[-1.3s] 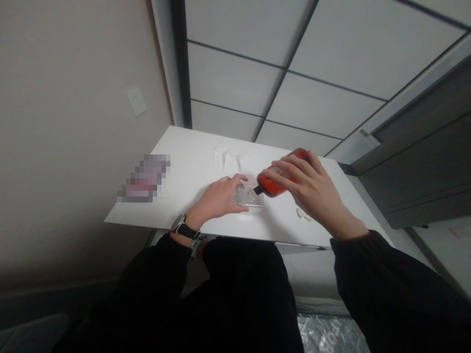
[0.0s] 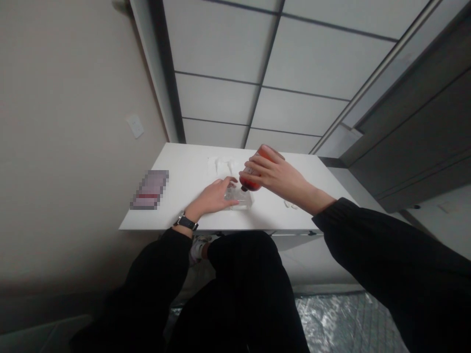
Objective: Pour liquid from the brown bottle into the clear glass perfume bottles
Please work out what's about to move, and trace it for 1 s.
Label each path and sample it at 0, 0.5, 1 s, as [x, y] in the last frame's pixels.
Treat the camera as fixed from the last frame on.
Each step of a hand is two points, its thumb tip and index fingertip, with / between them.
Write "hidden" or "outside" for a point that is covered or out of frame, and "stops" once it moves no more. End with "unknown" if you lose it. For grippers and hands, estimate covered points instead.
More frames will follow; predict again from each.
left hand: [239, 202]/[238, 185] [236, 189]/[237, 182] [241, 202]/[236, 182]

